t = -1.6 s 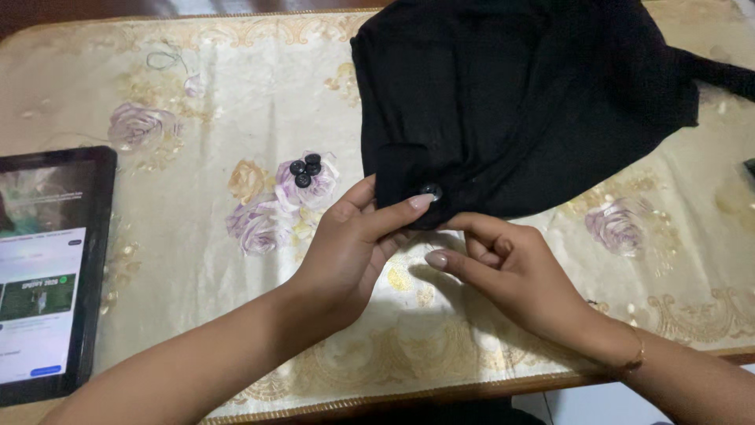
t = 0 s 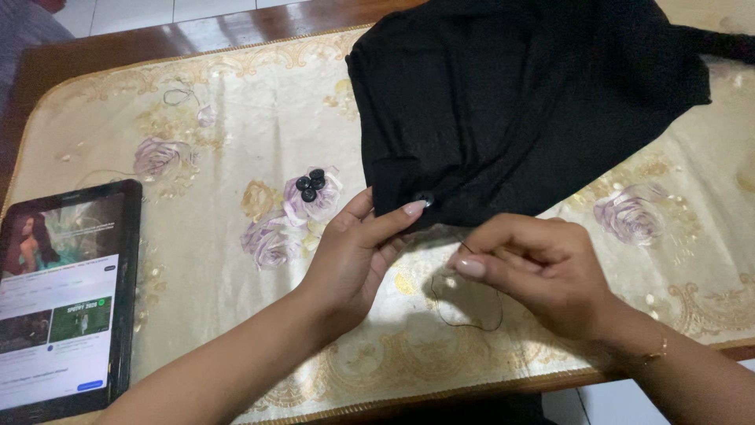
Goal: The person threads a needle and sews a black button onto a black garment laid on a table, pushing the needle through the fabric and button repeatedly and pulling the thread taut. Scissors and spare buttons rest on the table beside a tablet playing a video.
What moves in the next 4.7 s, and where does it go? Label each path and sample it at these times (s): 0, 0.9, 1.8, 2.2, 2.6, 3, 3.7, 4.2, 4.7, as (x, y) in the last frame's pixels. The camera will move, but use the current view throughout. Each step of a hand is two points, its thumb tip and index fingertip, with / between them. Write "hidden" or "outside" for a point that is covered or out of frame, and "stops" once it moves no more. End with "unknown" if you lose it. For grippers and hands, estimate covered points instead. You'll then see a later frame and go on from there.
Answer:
black garment: (519, 104) (518, 99) (510, 98) (511, 101) (514, 100) (510, 105) (504, 107) (499, 102) (501, 101)
round black button: (423, 198) (412, 189) (430, 197) (432, 200) (428, 195) (426, 194) (437, 208) stops
sewing needle with black thread: (458, 248) hidden (446, 230) (439, 255) (465, 237) (441, 243) hidden hidden hidden
left hand: (411, 207)/(411, 186) (400, 195)/(401, 178) (416, 209)/(418, 190) (421, 213)/(421, 187) (420, 210)/(417, 182) (413, 205)/(416, 182) (425, 218)/(428, 197) (428, 220)/(431, 203) (430, 221)/(433, 204)
right hand: (475, 272)/(468, 271) outside (444, 241)/(443, 242) (440, 277)/(436, 280) (469, 250)/(470, 251) (456, 249)/(442, 244) (450, 238)/(448, 216) (456, 236)/(454, 218) (457, 237)/(454, 219)

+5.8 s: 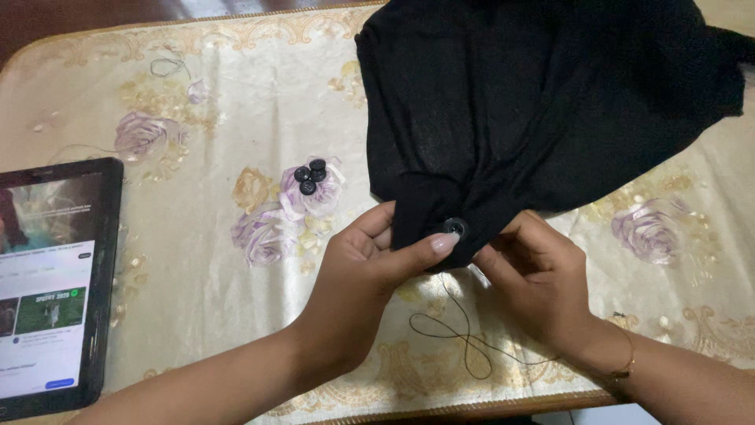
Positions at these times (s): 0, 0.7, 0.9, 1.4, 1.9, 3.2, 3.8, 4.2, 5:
round black button: (455, 229) (448, 218) (451, 220) (449, 222) (453, 231) (462, 234) (468, 244) (469, 246) (462, 234)
sewing needle with black thread: hidden hidden (444, 273) (441, 269) (469, 254) (574, 225) (506, 213) (487, 203) (521, 187)
left hand: (444, 240)/(445, 216) (434, 229)/(438, 208) (434, 232)/(438, 208) (438, 234)/(438, 211) (443, 245)/(441, 217) (452, 251)/(448, 219) (457, 266)/(453, 230) (459, 266)/(459, 231) (448, 249)/(444, 218)
right hand: (469, 248)/(465, 236) (468, 254)/(457, 262) (457, 274)/(453, 263) (457, 283)/(456, 275) (478, 258)/(479, 256) (522, 306)/(522, 302) (485, 258)/(495, 239) (491, 254)/(487, 243) (489, 282)/(505, 223)

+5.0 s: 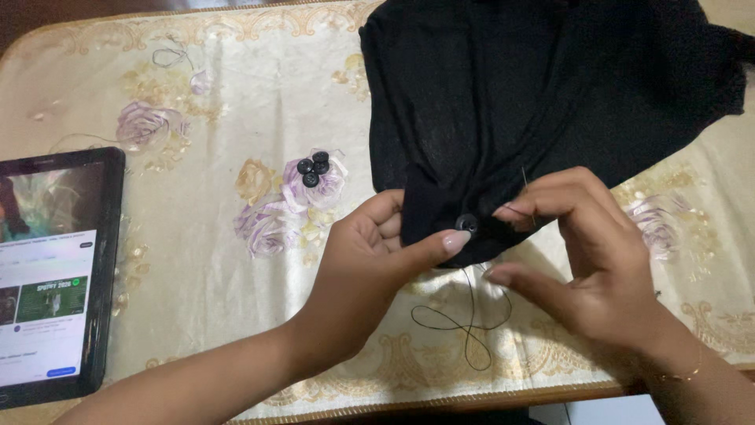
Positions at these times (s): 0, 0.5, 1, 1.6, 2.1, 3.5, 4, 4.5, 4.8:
black garment: (540, 104) (542, 106) (541, 106) (539, 108) (543, 108) (542, 107) (542, 106) (555, 106) (556, 104)
sewing needle with black thread: (525, 178) (500, 206) (478, 194) (483, 199) (488, 199) (496, 192) hidden hidden hidden
left hand: (452, 238)/(448, 209) (446, 231)/(420, 201) (474, 251)/(451, 202) (457, 218)/(461, 231) (469, 250)/(466, 236) (471, 260)/(456, 245) (462, 247)/(454, 233) (456, 258)/(482, 232) (439, 242)/(452, 211)
right hand: (491, 273)/(508, 214) (492, 249)/(483, 219) (500, 218)/(479, 209) (501, 225)/(486, 218) (501, 225)/(484, 219) (497, 239)/(498, 233) (537, 241)/(534, 227) (499, 265)/(507, 219) (517, 246)/(528, 230)

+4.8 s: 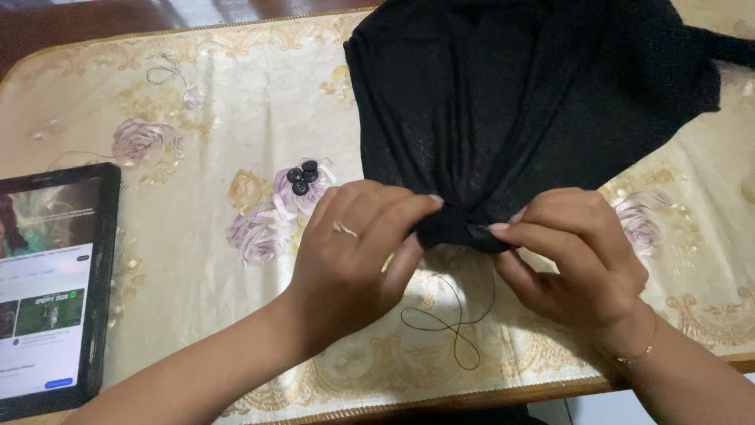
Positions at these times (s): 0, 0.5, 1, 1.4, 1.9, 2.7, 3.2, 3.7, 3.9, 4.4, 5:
black garment: (521, 104) (515, 108) (511, 108) (511, 108) (513, 112) (515, 113) (525, 115) (532, 126) (535, 131) (568, 55) outside
round black button: hidden (463, 254) (453, 240) (450, 235) hidden hidden hidden hidden hidden hidden (513, 85)
sewing needle with black thread: hidden hidden hidden hidden (471, 196) (482, 194) (490, 193) (484, 216) (491, 218) (539, 75) (618, 12)
left hand: (418, 240)/(428, 209) (444, 236)/(445, 276) (437, 239)/(429, 257) (431, 227)/(434, 246) (435, 227)/(400, 249) (410, 215)/(408, 181) (443, 248)/(445, 219) (429, 296)/(434, 287) (443, 293)/(450, 277) (461, 97)/(483, 118) (510, 97)/(519, 80)
right hand: (496, 242)/(502, 225) (487, 265)/(478, 257) (565, 219)/(556, 208) (544, 207)/(522, 188) (476, 230)/(463, 223) (473, 234)/(473, 220) (495, 230)/(491, 225) (487, 257)/(481, 253) (491, 258)/(484, 254) (531, 117)/(519, 116) (573, 80)/(579, 51)

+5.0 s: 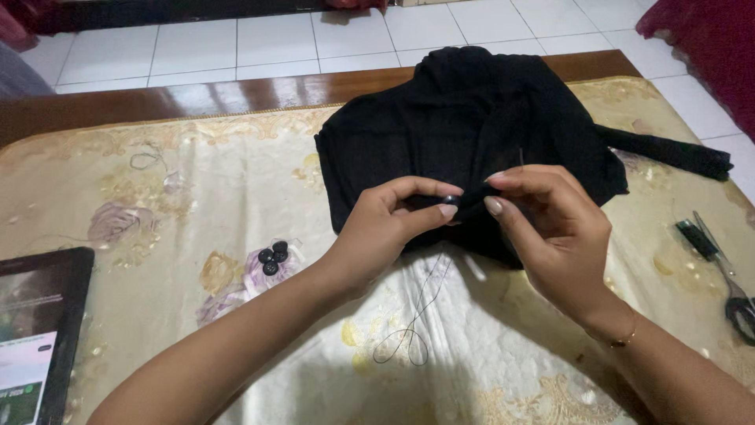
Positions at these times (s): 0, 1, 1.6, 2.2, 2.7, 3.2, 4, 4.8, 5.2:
round black button: (451, 201) (439, 202) (443, 208) (449, 216) (450, 214) (455, 219) (453, 216) (437, 205) (439, 211)
sewing needle with black thread: (521, 157) (422, 241) (447, 229) (455, 231) (457, 228) (463, 231) (461, 214) (457, 214) (455, 214)
left hand: (448, 213)/(456, 196) (430, 203)/(442, 190) (435, 210)/(449, 192) (438, 216)/(456, 198) (438, 215)/(454, 196) (441, 218)/(457, 199) (444, 221)/(456, 201) (431, 211)/(442, 188) (432, 214)/(443, 192)
right hand: (495, 202)/(497, 183) (431, 258)/(422, 249) (450, 242)/(449, 233) (458, 243)/(455, 233) (459, 239)/(457, 231) (465, 237)/(460, 230) (469, 236)/(476, 208) (576, 99)/(556, 89) (447, 231)/(460, 214)

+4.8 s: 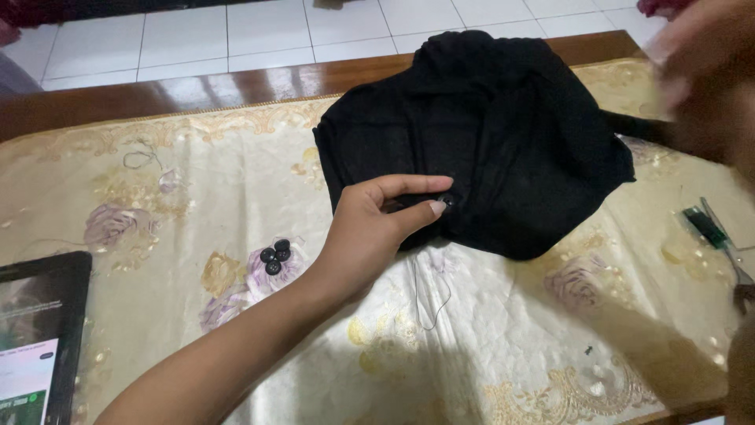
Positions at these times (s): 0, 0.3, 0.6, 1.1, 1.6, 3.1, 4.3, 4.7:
round black button: (446, 202) (448, 208) (448, 207) (450, 211) (454, 215) (461, 213) (460, 218) (461, 224)
sewing needle with black thread: (467, 210) (465, 211) (478, 193) (482, 192) (486, 190) (507, 207) (466, 212) (470, 210)
left hand: (441, 209)/(450, 184) (441, 211)/(451, 188) (440, 215)/(449, 189) (441, 221)/(451, 199) (449, 222)/(459, 200) (458, 231)/(467, 200) (452, 228)/(466, 199) (455, 237)/(469, 209)
right hand: (593, 90)/(571, 79) (457, 228)/(470, 210) (497, 204)/(501, 204) outside/(754, 24) (468, 238)/(483, 225) (549, 213)/(537, 195) (498, 239)/(482, 211) (481, 215)/(495, 193)

